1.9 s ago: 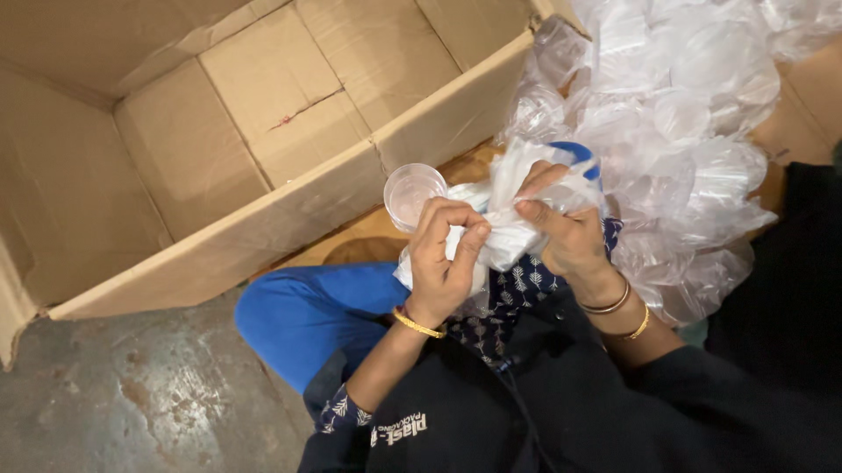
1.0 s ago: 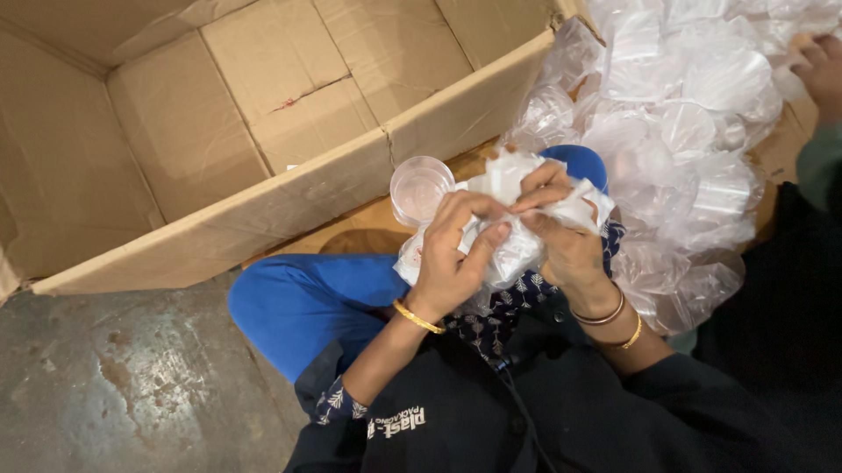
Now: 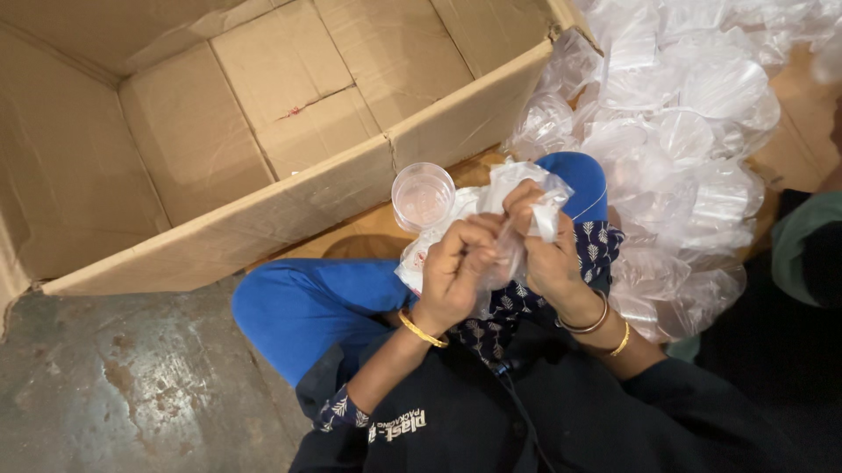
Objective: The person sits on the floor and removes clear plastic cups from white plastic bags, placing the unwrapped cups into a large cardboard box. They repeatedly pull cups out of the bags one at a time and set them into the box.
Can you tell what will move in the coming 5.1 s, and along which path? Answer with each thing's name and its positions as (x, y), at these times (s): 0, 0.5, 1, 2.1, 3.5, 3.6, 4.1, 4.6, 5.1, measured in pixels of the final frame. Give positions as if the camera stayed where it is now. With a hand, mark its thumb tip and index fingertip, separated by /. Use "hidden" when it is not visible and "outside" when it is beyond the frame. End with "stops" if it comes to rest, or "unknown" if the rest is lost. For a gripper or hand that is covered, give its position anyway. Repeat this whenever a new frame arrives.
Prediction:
bunch of thin plastic bags: (524, 213) (515, 273) (509, 192) (500, 199) (692, 75) (725, 62) (501, 217) (488, 225) (488, 231)
left hand: (495, 252)/(491, 250) (429, 253)/(428, 261) (389, 199)/(385, 192) (401, 207)/(390, 191) (450, 264)/(446, 221) (438, 260)/(439, 230) (466, 264)/(451, 223) (453, 251)/(445, 246) (440, 239)/(436, 243)
right hand: (524, 213)/(512, 226) (527, 272)/(531, 264) (473, 196)/(475, 171) (463, 209)/(467, 198) (688, 85)/(688, 68) (704, 77)/(747, 41) (488, 228)/(505, 175) (475, 237)/(480, 224) (479, 242)/(477, 232)

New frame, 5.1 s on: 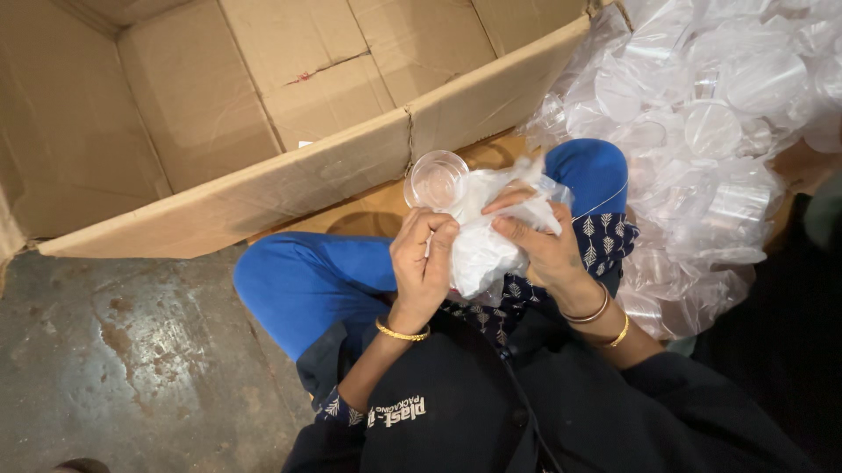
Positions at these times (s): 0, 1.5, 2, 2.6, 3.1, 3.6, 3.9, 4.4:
bunch of thin plastic bags: (507, 217) (532, 211) (505, 219) (516, 259) (513, 186) (520, 189) (540, 178) (543, 179)
clear plastic cup: (437, 183) (437, 183) (437, 183) (437, 183) (437, 183) (451, 187) (445, 187) (517, 309)
left hand: (458, 221)/(453, 225) (478, 237)/(471, 230) (440, 234)/(449, 245) (430, 237)/(427, 233) (399, 182)/(394, 175) (431, 199)/(411, 183) (411, 187)/(423, 173) (466, 286)/(490, 262)
right hand: (496, 227)/(495, 217) (485, 226)/(503, 216) (489, 214)/(484, 229) (524, 243)/(537, 240) (477, 177)/(481, 157) (490, 174)/(474, 162) (496, 189)/(487, 164) (501, 209)/(493, 187)

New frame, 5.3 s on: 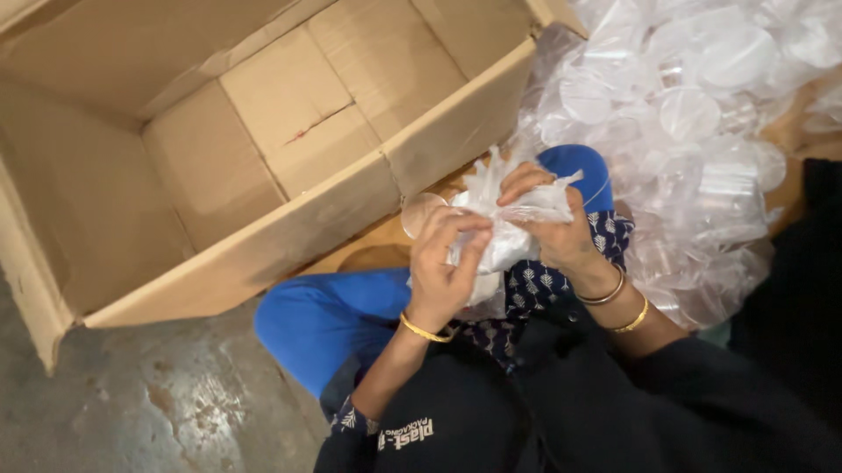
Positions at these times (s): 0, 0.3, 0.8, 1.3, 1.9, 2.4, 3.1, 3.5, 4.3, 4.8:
bunch of thin plastic bags: (513, 208) (515, 210) (524, 210) (524, 216) (530, 210) (506, 232) (519, 271) (501, 178) (505, 175) (520, 193)
clear plastic cup: (422, 214) (422, 214) (422, 214) (422, 214) (422, 214) (422, 214) (422, 214) (422, 214) (429, 222) (406, 227)
left hand: (487, 231)/(485, 219) (480, 241)/(474, 231) (474, 240)/(473, 230) (457, 233)/(453, 233) (489, 244)/(477, 236) (442, 257)/(445, 257) (431, 289)/(423, 272) (402, 215)/(398, 212) (437, 214)/(429, 210) (403, 214)/(391, 204)
right hand: (505, 222)/(508, 205) (499, 219)/(520, 205) (498, 223)/(511, 203) (500, 214)/(523, 207) (500, 217)/(505, 215) (507, 210)/(503, 221) (532, 256)/(547, 247) (457, 189)/(456, 173) (462, 199)/(469, 191) (485, 204)/(470, 194)

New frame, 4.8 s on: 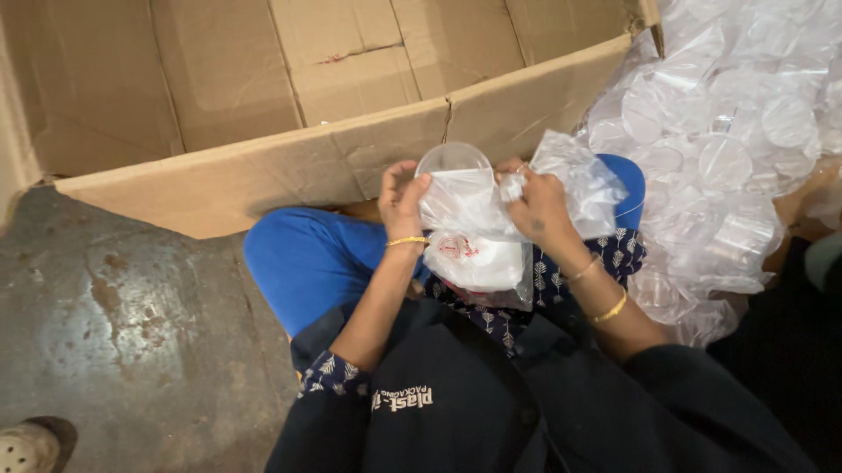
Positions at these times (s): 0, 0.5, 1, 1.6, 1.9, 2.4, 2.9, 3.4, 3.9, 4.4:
bunch of thin plastic bags: (546, 191) (585, 229) (602, 262) (602, 278) (634, 281) (575, 235) (568, 302) (567, 275) (579, 234) hidden
clear plastic cup: (455, 187) (490, 289) outside outside hidden (481, 304) (438, 275) (577, 361) (634, 390) hidden
left hand: (425, 176)/(413, 162) (434, 249)/(480, 195) (432, 328)/(488, 245) (426, 373)/(505, 307) (427, 360)/(512, 288) (377, 250)/(419, 181) (366, 253)/(382, 183) (409, 288)/(416, 204) (490, 345)/(524, 293) (427, 161)/(398, 101)
right hand: (509, 191)/(497, 177) (549, 228)/(535, 207) (557, 276)/(564, 256) (542, 346)/(518, 277) (568, 297)/(556, 288) (539, 215)/(551, 193) (551, 307)/(555, 321) (520, 271)/(522, 249) (549, 237)/(550, 216) (755, 151)/(790, 120)

